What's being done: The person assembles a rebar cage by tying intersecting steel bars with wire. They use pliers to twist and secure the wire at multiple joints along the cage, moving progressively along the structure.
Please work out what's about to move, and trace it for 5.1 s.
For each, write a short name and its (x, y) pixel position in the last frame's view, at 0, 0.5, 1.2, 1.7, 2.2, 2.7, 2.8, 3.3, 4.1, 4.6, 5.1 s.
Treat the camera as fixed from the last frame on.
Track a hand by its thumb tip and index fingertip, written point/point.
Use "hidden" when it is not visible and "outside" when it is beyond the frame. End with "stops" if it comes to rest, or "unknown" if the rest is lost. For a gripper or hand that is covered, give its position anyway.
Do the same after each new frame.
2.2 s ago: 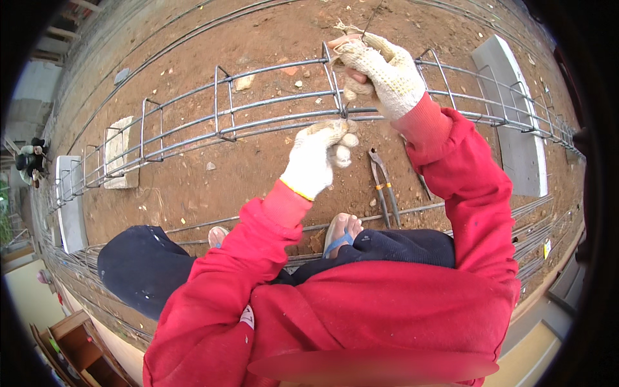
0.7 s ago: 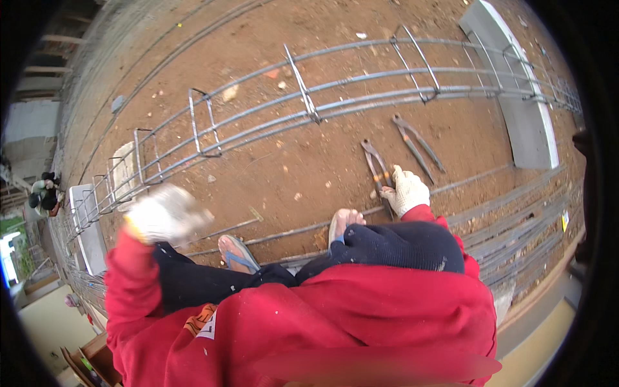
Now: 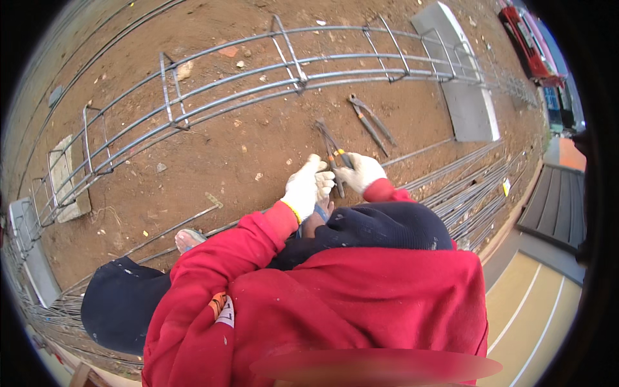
pliers with yellow-orange handle bands: (333, 153) (380, 116) (342, 100) (353, 101) (381, 93) (379, 81) (380, 86) (373, 125) (382, 107) (397, 104) (399, 103)
left hand: (312, 158)/(324, 166) (384, 134)/(393, 127) (378, 119)/(318, 88) (385, 120)/(321, 83) (399, 108)/(326, 85) (393, 91)/(326, 78) (390, 98)/(326, 80) (347, 102)/(369, 88) (366, 79)/(367, 62) (361, 60)/(373, 52) (368, 60)/(383, 59)
right hand: (339, 170)/(348, 163) (417, 160)/(426, 137) (389, 114)/(406, 92) (397, 109)/(409, 86) (418, 89)/(432, 79) (425, 117)/(417, 39) (441, 123)/(419, 45) (390, 192)/(414, 142) (408, 146)/(420, 114) (413, 119)/(428, 75) (443, 142)/(447, 104)

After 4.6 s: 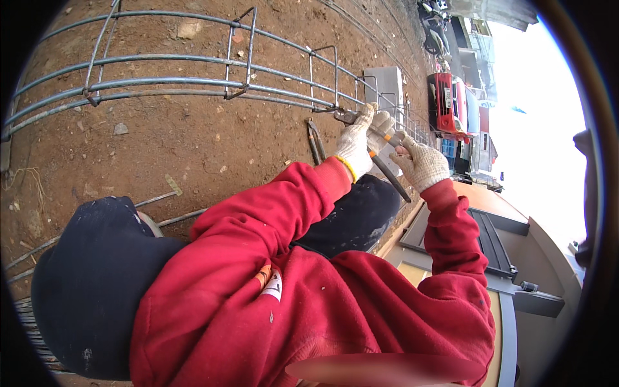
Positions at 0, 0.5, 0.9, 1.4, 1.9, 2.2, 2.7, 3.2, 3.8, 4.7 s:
pliers with yellow-orange handle bands: (379, 145) (376, 144) (367, 153) (376, 156) (390, 160) (387, 155) (377, 171) (354, 174) (307, 143) (340, 157)
left hand: (367, 109)/(372, 105) (368, 109)/(372, 110) (368, 120)/(364, 110) (368, 117)/(368, 112) (371, 111)/(371, 119) (370, 114)/(368, 126) (367, 120)/(368, 119) (350, 157)/(342, 158) (295, 144)/(295, 135) (339, 145)/(338, 140)
right hand: (389, 158)/(402, 134) (395, 174)/(405, 153) (375, 196)/(366, 193) (377, 189)/(395, 169) (383, 202)/(408, 173) (392, 170)/(408, 145) (367, 193)/(380, 175) (355, 197)/(353, 185) (303, 168)/(298, 154) (358, 129)/(369, 124)

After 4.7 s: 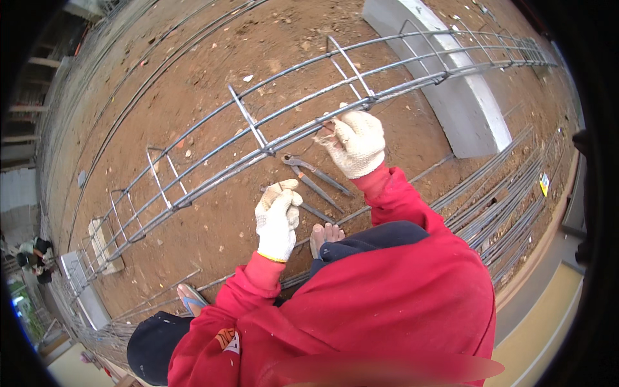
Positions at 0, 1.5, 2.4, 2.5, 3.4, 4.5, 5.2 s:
pliers with yellow-orange handle bands: (305, 205) (305, 205) (280, 264) (277, 266) (284, 246) (267, 245) (157, 266)
thin tie wire strands: (315, 138) hidden (285, 112) (289, 107) (283, 9) hidden (171, 333)
left hand: (287, 192)/(292, 182) (160, 48)/(173, 34) (245, 55)/(264, 70) (253, 58)/(270, 72) (261, 9)/(270, 20) (62, 289)/(80, 320) (181, 309)/(191, 323)
right hand: (328, 138)/(333, 119) (317, 213)/(323, 195) (308, 259)/(308, 240) (308, 259)/(308, 240) (306, 248)/(318, 237) (298, 254)/(295, 233) (206, 319)/(215, 308)

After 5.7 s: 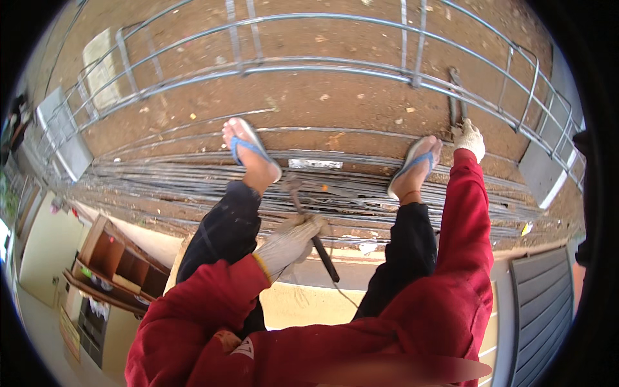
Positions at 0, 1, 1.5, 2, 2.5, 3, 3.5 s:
pliers with yellow-orange handle bands: (309, 224) (159, 330) (172, 260) (168, 217) (62, 134) hidden hidden
thin tie wire strands: (324, 276) (221, 363) hidden hidden hidden hidden hidden
left hand: (320, 222)/(321, 231) (160, 331)/(165, 337) (187, 278)/(191, 284) (169, 233)/(170, 228) (44, 207)/(43, 201) unknown
right hand: (454, 130)/(466, 123) (510, 187)/(512, 180) unknown

